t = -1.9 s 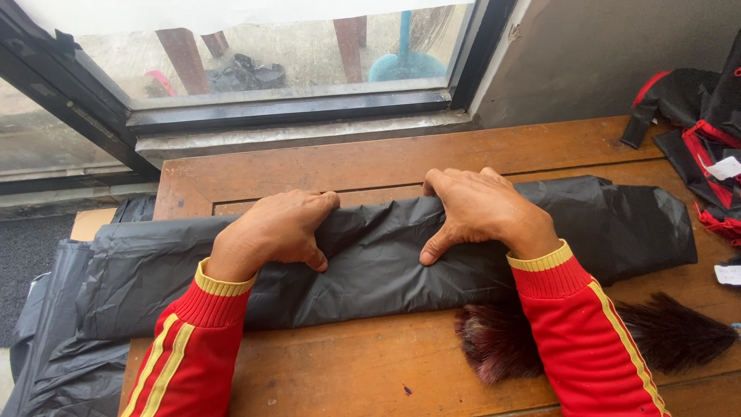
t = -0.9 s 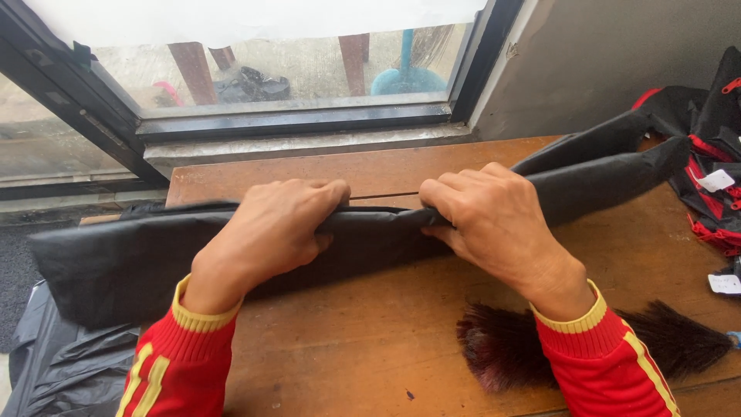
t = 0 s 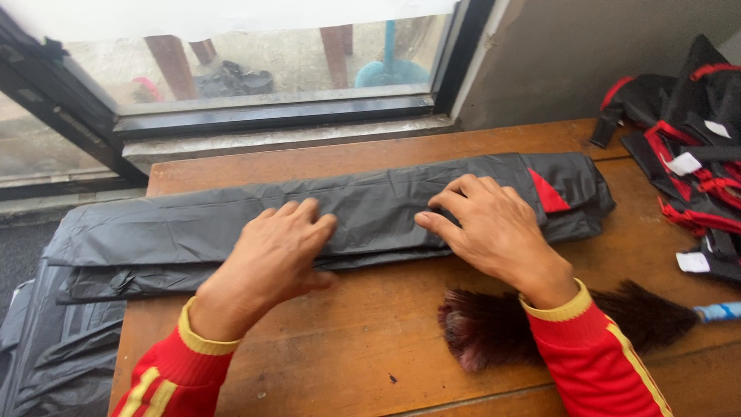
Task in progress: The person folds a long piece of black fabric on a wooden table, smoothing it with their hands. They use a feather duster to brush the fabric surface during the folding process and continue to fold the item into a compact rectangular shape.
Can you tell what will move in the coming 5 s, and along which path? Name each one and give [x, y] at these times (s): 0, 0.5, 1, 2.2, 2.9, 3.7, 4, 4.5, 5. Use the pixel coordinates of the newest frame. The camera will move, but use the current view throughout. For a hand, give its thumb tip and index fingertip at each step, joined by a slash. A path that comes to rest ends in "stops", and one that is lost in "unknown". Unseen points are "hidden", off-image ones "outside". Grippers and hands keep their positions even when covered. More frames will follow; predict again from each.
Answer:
black folded fabric: [353, 220] [352, 220] [343, 222] [294, 238] [331, 231] [320, 232] [323, 228] [281, 244] [312, 244]
left hand: [329, 285]/[322, 239] [477, 263]/[485, 200] [474, 267]/[484, 209] [374, 228]/[417, 199] [455, 265]/[412, 195] [422, 271]/[400, 197] [394, 271]/[382, 222] [409, 277]/[407, 261] [403, 278]/[411, 275]
right hand: [421, 221]/[433, 211] [506, 185]/[552, 168] [545, 181]/[566, 173] [318, 224]/[307, 138] [434, 163]/[520, 96] [435, 186]/[453, 174] [444, 186]/[454, 178] [387, 230]/[347, 198] [422, 229]/[375, 199]

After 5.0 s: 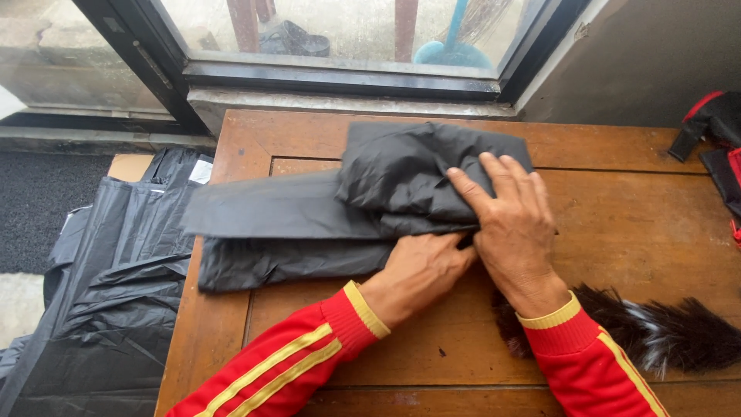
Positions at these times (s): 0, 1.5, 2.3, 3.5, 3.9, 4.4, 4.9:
black folded fabric: [376, 208] [389, 189] [363, 186] [450, 191] [469, 193] [443, 186] [463, 197]
left hand: [463, 257]/[469, 255] [390, 247]/[385, 217] [358, 240]/[326, 215] [368, 162]/[373, 145] [449, 177]/[464, 172] [495, 204]/[531, 162] [502, 166]/[515, 134]
right hand: [492, 211]/[451, 174] [417, 157]/[454, 137] [349, 188]/[355, 151] [367, 178]/[382, 141] [447, 217]/[452, 168] [507, 151]/[496, 126] [478, 168]/[491, 142]

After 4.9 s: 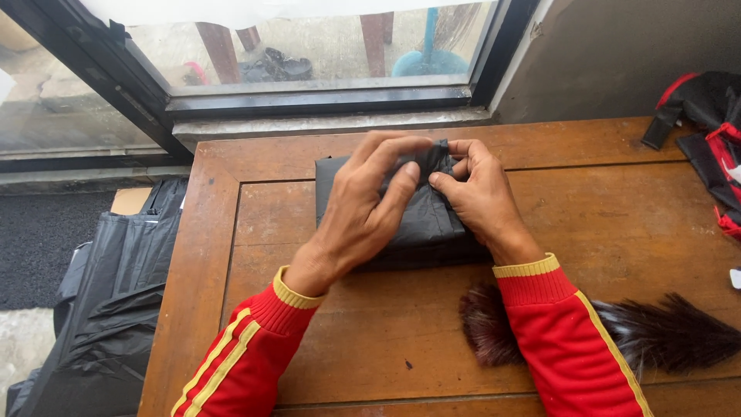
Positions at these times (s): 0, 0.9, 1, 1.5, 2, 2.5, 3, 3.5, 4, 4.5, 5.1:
black folded fabric: [411, 211] [410, 209] [409, 209] [407, 215] [404, 223] [403, 220] [408, 225] [411, 225] [413, 227] [393, 217] [378, 206]
feather duster with blue handle: [625, 331] [625, 331] [625, 331] [625, 331] [625, 331] [625, 331] [625, 331] [588, 336] [466, 335] [499, 379] [402, 169]
left hand: [424, 181]/[435, 148] [456, 272]/[437, 183] [455, 271]/[437, 184] [409, 230]/[405, 164] [413, 277]/[405, 178] [408, 270]/[402, 178] [419, 267]/[413, 194] [422, 268]/[421, 199] [431, 298]/[441, 218] [396, 266]/[416, 214] [417, 241]/[424, 217]
right hand: [433, 179]/[445, 151] [387, 175]/[409, 140] [387, 174]/[410, 142] [409, 183]/[420, 149] [407, 196]/[430, 153] [392, 226]/[416, 164] [405, 239]/[425, 174] [525, 357]/[511, 334] [527, 336]/[513, 299] [565, 379]/[547, 362] [453, 189]/[415, 164]

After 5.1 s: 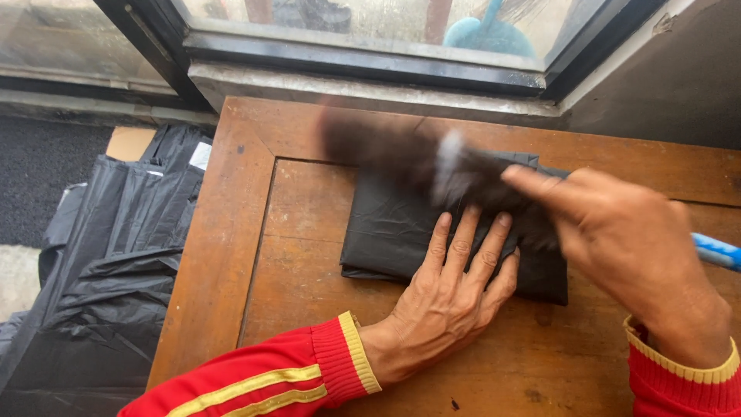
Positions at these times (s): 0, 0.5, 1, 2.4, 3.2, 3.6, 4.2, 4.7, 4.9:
black folded fabric: [454, 226] [458, 225] [473, 218] [476, 214] [476, 203] [476, 198] [479, 215] [483, 223] [479, 235]
feather duster with blue handle: [480, 180] [491, 187] [560, 154] [583, 155] [493, 247] [512, 237] [540, 148] [537, 140] [543, 142]
left hand: [500, 280]/[514, 253] [507, 284]/[527, 255] [533, 293]/[570, 274] [571, 296]/[589, 281] [559, 297]/[589, 282] [562, 294]/[589, 283] [573, 297]/[597, 282] [543, 230]/[579, 194] [436, 202]/[397, 116]
right hand: [550, 219]/[507, 180] [553, 217]/[520, 179] [623, 197]/[594, 156] [651, 207]/[615, 160] [573, 252]/[518, 219] [592, 241]/[543, 210] [581, 185]/[566, 145] [524, 185]/[550, 171] [516, 197]/[554, 184]

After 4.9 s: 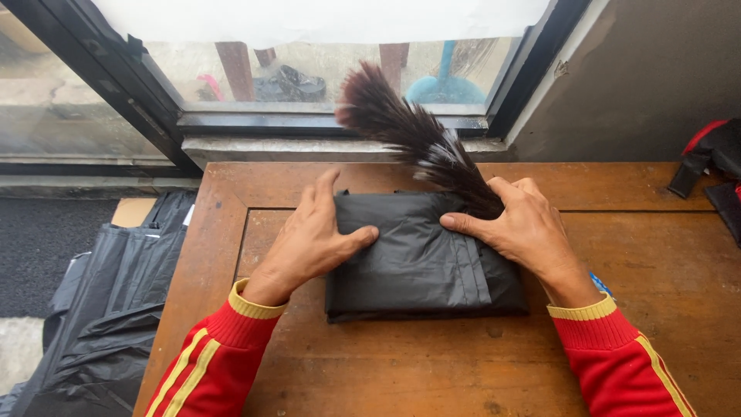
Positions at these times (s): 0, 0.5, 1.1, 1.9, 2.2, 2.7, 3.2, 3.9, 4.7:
black folded fabric: [419, 255] [424, 291] [422, 241] [413, 265] [409, 276] [402, 287] [402, 278] [399, 289] [399, 347]
feather duster with blue handle: [454, 171] [468, 179] [439, 326] [490, 218] [481, 256] [451, 245] [442, 223] [442, 252] [450, 319]
left hand: [374, 230]/[337, 163] [376, 266]/[348, 158] [393, 286]/[371, 256] [389, 329]/[398, 275] [392, 334]/[434, 314] [427, 349]/[459, 338] [434, 350]/[455, 335] [432, 356]/[454, 341] outside/[464, 414]
right hand: [446, 220]/[483, 206] [451, 264]/[485, 222] [505, 284]/[489, 271] [496, 267]/[500, 249] [503, 298]/[506, 274] [511, 282]/[473, 248] [487, 251]/[452, 219] [486, 289]/[459, 251] [507, 391]/[474, 325]

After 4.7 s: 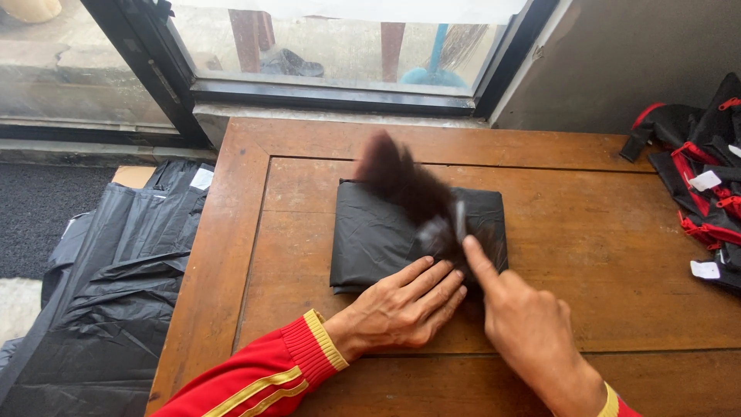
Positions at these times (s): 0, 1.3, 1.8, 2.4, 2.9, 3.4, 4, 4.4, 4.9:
black folded fabric: [415, 241] [423, 222] [429, 218] [429, 219] [422, 214] [436, 211] [430, 218] [432, 220] [423, 222]
feather duster with blue handle: [449, 237] [456, 269] [491, 271] [443, 310] [386, 320] [534, 224] [537, 219] stops
left hand: [450, 306]/[465, 287] [453, 280]/[466, 272] [394, 188]/[388, 164] [354, 166]/[352, 140] [326, 158]/[331, 133] [446, 230]/[441, 183] [453, 249]/[457, 180] [455, 245]/[446, 178] [406, 263]/[391, 168]
right hand: [495, 290]/[469, 240] [484, 316]/[480, 274] [503, 326]/[505, 285] [503, 340]/[500, 292] [485, 318]/[481, 274] [536, 274]/[545, 234] [429, 234]/[438, 168] [434, 230]/[449, 168] [430, 226]/[461, 169]

